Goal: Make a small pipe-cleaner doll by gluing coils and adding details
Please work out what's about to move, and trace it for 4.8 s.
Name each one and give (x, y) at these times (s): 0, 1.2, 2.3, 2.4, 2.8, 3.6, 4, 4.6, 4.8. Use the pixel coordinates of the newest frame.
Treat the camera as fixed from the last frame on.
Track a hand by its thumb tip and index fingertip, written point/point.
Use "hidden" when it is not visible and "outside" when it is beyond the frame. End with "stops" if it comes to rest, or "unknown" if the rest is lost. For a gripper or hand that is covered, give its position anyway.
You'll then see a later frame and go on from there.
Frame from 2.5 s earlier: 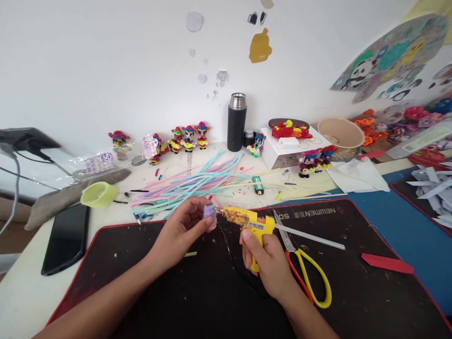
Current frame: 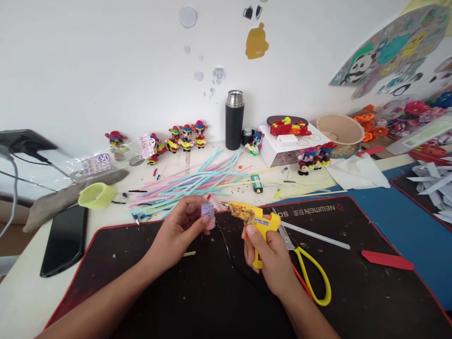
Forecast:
yellow hot glue gun: (257, 220) (254, 220) (273, 213) (277, 211) (273, 212) (268, 212) (266, 211) stops
left hand: (210, 215)/(207, 205) (211, 218)/(210, 212) (204, 210)/(201, 205) (202, 209)/(199, 204) (205, 210)/(202, 205) (210, 214)/(207, 210) (210, 216)/(209, 211) stops
right hand: (247, 223)/(240, 245) (244, 221)/(235, 236) (264, 210)/(253, 220) (268, 209)/(257, 218) (265, 209)/(255, 220) (261, 210)/(252, 219) (260, 211)/(250, 220) stops

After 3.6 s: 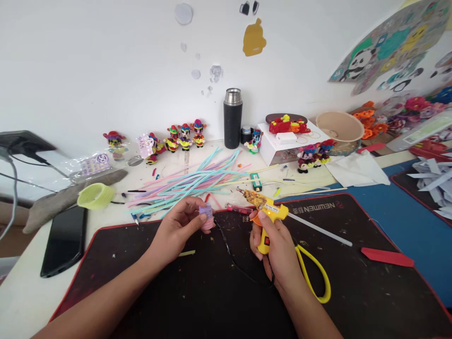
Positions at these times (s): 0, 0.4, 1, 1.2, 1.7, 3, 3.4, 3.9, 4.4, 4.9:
right hand: (260, 208)/(251, 218) (258, 209)/(249, 219) (256, 211)/(247, 219) (255, 210)/(247, 219) (255, 210)/(246, 220) (252, 211)/(243, 220) stops

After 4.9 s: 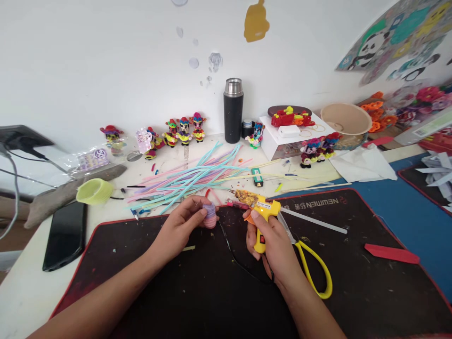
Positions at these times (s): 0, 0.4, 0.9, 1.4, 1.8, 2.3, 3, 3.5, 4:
yellow hot glue gun: (260, 207) (260, 207) (260, 207) (260, 207) (260, 208) (260, 208) (259, 208) (251, 211) (251, 212)
purple and pink pipe-cleaner coil: (210, 216) (210, 215) (210, 215) (209, 217) (211, 219) (211, 216) (210, 212) (218, 223) (227, 235)
left hand: (210, 208)/(209, 206) (206, 205)/(209, 205) (206, 206)/(210, 205) (213, 212)/(211, 209) (214, 215)/(211, 212) (214, 214)/(216, 202) (211, 212)/(211, 196) (222, 231)/(216, 220) (226, 237)/(226, 233)
right hand: (251, 208)/(243, 216) (252, 209)/(243, 217) (251, 208)/(243, 218) (251, 208)/(243, 217) (250, 208)/(243, 217) (251, 208)/(242, 217) (251, 208)/(243, 216) (240, 215)/(237, 222) (235, 220)/(236, 222)

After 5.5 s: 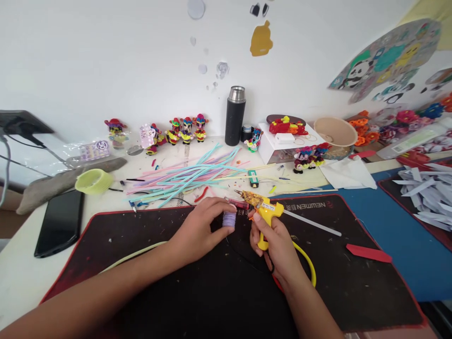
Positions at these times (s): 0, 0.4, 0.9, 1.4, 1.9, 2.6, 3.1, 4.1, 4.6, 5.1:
yellow hot glue gun: (265, 210) (266, 209) (265, 209) (261, 211) (257, 211) (303, 170) (278, 189) (261, 216) (258, 215) (256, 215)
purple and pink pipe-cleaner coil: (230, 218) (230, 218) (233, 219) (205, 226) (201, 226) (207, 236) (202, 231) (208, 234) stops
left hand: (231, 225)/(237, 212) (229, 227)/(234, 217) (230, 228)/(239, 212) (205, 234)/(209, 214) (201, 237)/(205, 218) (205, 244)/(212, 224) (200, 233)/(205, 222) (205, 242)/(213, 224) (208, 243)/(217, 222) (210, 243)/(214, 224)
right hand: (254, 211)/(250, 220) (255, 211)/(251, 221) (254, 211)/(251, 222) (253, 213)/(247, 220) (245, 215)/(242, 223) (286, 175)/(280, 183) (261, 190)/(263, 210) (244, 221)/(242, 227) (242, 220)/(241, 226) (240, 221)/(240, 227)

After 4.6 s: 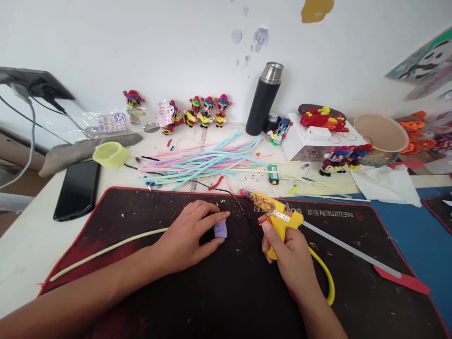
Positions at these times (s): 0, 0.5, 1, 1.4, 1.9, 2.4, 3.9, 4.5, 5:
yellow hot glue gun: (280, 216) (277, 215) (275, 216) (274, 217) (272, 216) (271, 217) (268, 218) stops
left hand: (220, 235)/(231, 215) (221, 235)/(228, 217) (210, 232)/(226, 215) (215, 239)/(221, 214) (216, 242)/(225, 213) (217, 241)/(224, 213) (216, 230)/(220, 209) (220, 230)/(222, 210) (223, 238)/(223, 204)

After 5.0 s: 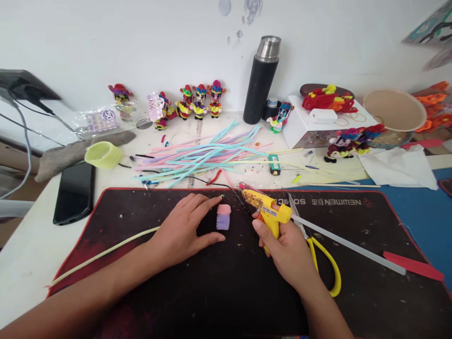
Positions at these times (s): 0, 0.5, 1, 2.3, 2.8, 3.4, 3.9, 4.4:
yellow hot glue gun: (268, 211) (268, 211) (268, 212) (268, 211) (256, 185) (254, 186) stops
purple and pink pipe-cleaner coil: (223, 218) (223, 218) (224, 218) (247, 232) (240, 216) (241, 212) stops
left hand: (223, 234)/(222, 200) (210, 215)/(213, 224) (227, 226)/(227, 208) (261, 240)/(260, 240) (252, 221)/(247, 223) (252, 216)/(246, 220) (249, 213)/(247, 218) (249, 214)/(234, 206)
right hand: (254, 217)/(252, 220) (254, 218)/(251, 218) (253, 220)/(250, 218) (254, 220)/(249, 224) (241, 193)/(241, 202) (240, 193)/(240, 205) (240, 193)/(246, 211) (236, 198)/(238, 207)

